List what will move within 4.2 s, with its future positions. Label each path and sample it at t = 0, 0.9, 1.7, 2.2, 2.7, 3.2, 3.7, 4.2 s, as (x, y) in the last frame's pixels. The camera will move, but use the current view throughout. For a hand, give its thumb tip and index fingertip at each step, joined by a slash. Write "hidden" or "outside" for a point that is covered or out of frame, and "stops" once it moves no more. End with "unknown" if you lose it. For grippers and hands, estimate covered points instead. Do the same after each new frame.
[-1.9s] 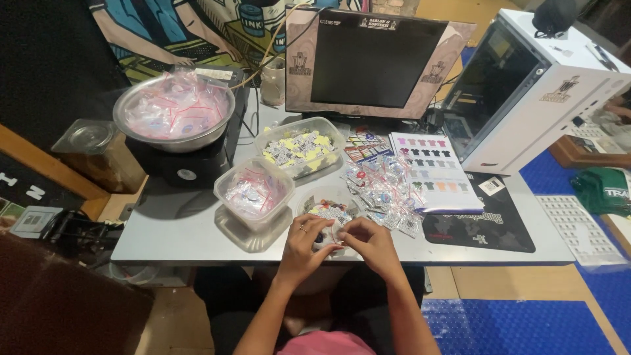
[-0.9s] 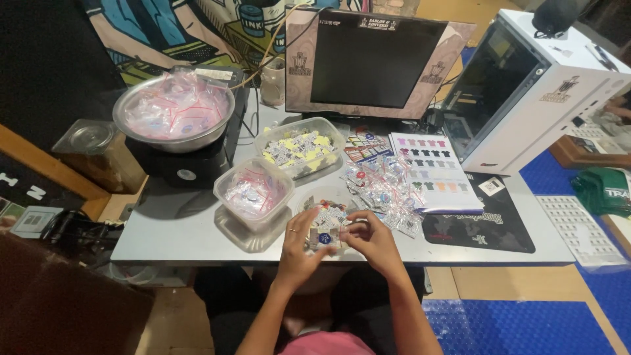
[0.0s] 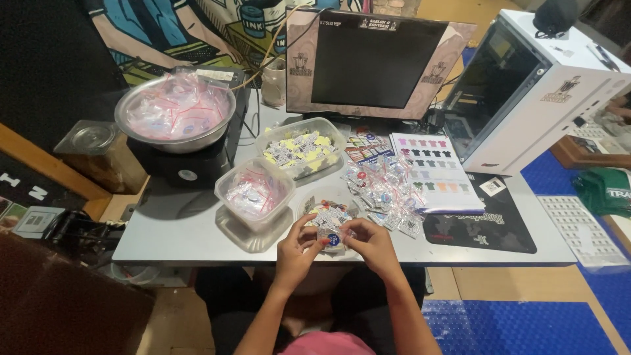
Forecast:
small clear zip bag with round blue sticker: (332, 240) (332, 241) (308, 240) (298, 238) (299, 238) (314, 238) (318, 237) (323, 242)
left hand: (325, 241)/(312, 215) (320, 236)/(313, 220) (331, 250)/(321, 224) (317, 243)/(307, 224) (318, 244)/(309, 225) (333, 245)/(325, 223) (335, 244)/(328, 221) (340, 250)/(335, 228)
right hand: (341, 242)/(340, 228) (339, 242)/(340, 233) (334, 225)/(330, 219) (339, 233)/(334, 225) (343, 230)/(342, 225) (344, 230)/(353, 213) (341, 236)/(347, 227) (344, 243)/(339, 236)

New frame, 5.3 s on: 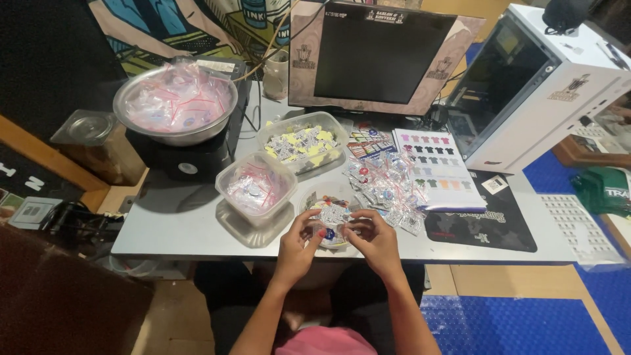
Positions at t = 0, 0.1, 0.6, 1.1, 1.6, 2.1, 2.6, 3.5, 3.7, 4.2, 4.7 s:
small clear zip bag with round blue sticker: (329, 235) (330, 234) (327, 232) (331, 232) (333, 234) (337, 235) (335, 238) (341, 245) (344, 246) (339, 241) (334, 239)
left hand: (324, 231)/(318, 209) (323, 229)/(318, 209) (327, 237)/(317, 212) (322, 227)/(319, 225) (325, 230)/(322, 227) (330, 233)/(324, 229) (327, 236)/(322, 226) (335, 242)/(331, 235) (337, 243)/(337, 237) (332, 238)/(330, 234) (327, 239)/(322, 229)
right hand: (343, 233)/(351, 216) (339, 235)/(349, 218) (339, 236)/(338, 222) (344, 234)/(345, 225) (345, 236)/(346, 228) (344, 234)/(347, 226) (343, 240)/(344, 230) stops

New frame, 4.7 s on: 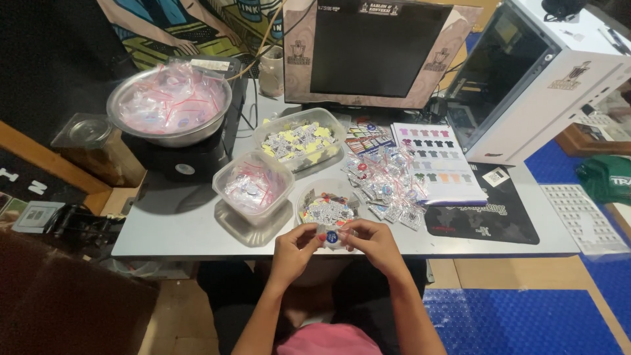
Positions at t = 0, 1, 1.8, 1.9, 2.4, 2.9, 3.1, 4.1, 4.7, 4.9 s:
small clear zip bag with round blue sticker: (332, 237) (296, 232) (305, 231) (307, 230) (314, 229) (322, 234) stops
small grey-white sticker: hidden hidden (334, 206) (335, 209) (329, 224) hidden hidden hidden hidden hidden
left hand: (325, 237)/(320, 227) (315, 237)/(299, 212) (323, 233)/(313, 211) (327, 233)/(316, 211) (329, 234)/(323, 212) (331, 239)/(331, 220) (332, 239)/(332, 220) (317, 232)/(316, 214) (323, 236)/(320, 216) (319, 233)/(314, 219)
right hand: (340, 237)/(339, 229) (318, 215)/(314, 206) (338, 207)/(338, 196) (341, 209)/(342, 202) (334, 226)/(336, 218) (333, 227)/(339, 217) (330, 229)/(335, 211) (337, 229)/(345, 214) (333, 237)/(338, 225) (338, 234)/(339, 224)

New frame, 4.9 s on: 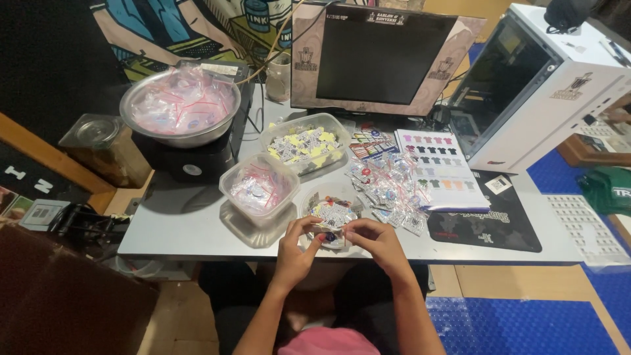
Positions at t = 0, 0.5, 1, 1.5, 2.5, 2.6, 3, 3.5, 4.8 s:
small clear zip bag with round blue sticker: (330, 237) (334, 237) (338, 240) (341, 243) (335, 243) (336, 243) (337, 246) (338, 249) (332, 216)
left hand: (323, 235)/(319, 221) (326, 235)/(321, 228) (327, 237)/(323, 231) (331, 240)/(328, 233) (326, 239)/(324, 234) (326, 240)/(325, 234) (330, 244)/(329, 236) (331, 244)/(333, 239) (331, 205)/(330, 204)
right hand: (342, 236)/(344, 227) (342, 236)/(344, 225) (346, 238)/(344, 231) (347, 240)/(347, 233) (347, 244)/(343, 236) (347, 245)/(343, 236) (346, 244)/(341, 236) (344, 246)/(342, 239) (335, 213)/(337, 206)

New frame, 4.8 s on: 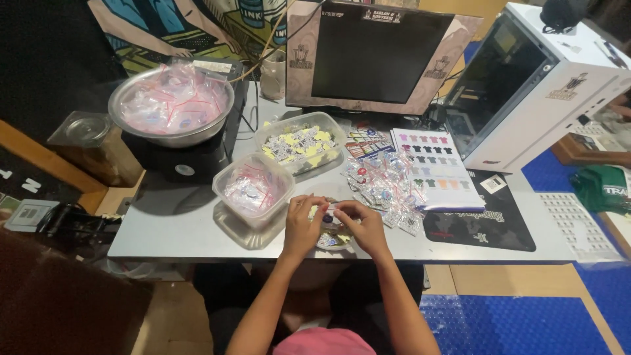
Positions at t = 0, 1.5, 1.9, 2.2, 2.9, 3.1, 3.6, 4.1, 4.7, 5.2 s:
small clear zip bag with round blue sticker: (328, 217) (330, 218) (353, 202) (383, 199) hidden hidden hidden hidden hidden hidden
left hand: (327, 206)/(326, 205) (325, 207)/(324, 209) (309, 208)/(312, 199) (302, 209)/(312, 196) (303, 206)/(317, 201) (304, 207)/(317, 203) (305, 206)/(315, 203) (320, 221)/(320, 213) (336, 235)/(330, 208) (328, 205)/(329, 199)
right hand: (332, 214)/(334, 207) (336, 208)/(336, 209) (362, 195)/(360, 191) (392, 186)/(398, 179) (352, 209)/(363, 186) (355, 203)/(371, 183) (370, 202)/(368, 187) (364, 209)/(358, 209) (365, 211)/(362, 207) (366, 211)/(363, 207)

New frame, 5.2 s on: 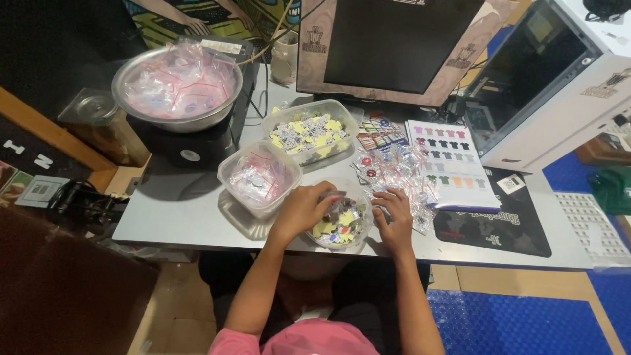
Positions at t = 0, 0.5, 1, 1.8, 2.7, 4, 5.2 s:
small clear zip bag with red seal: hidden hidden hidden (275, 188) (335, 213) (333, 208) (346, 210)
left hand: (334, 200)/(335, 193) (344, 221)/(340, 208) (288, 179)/(285, 174) (287, 185)/(284, 177) (337, 210)/(338, 205) (335, 211)/(336, 210) (348, 225)/(349, 200)
right hand: (373, 208)/(371, 203) (372, 207)/(371, 204) (371, 207)/(370, 203) (373, 207)/(370, 204) (338, 203)/(343, 204) (339, 201)/(341, 198) (345, 207)/(351, 190)

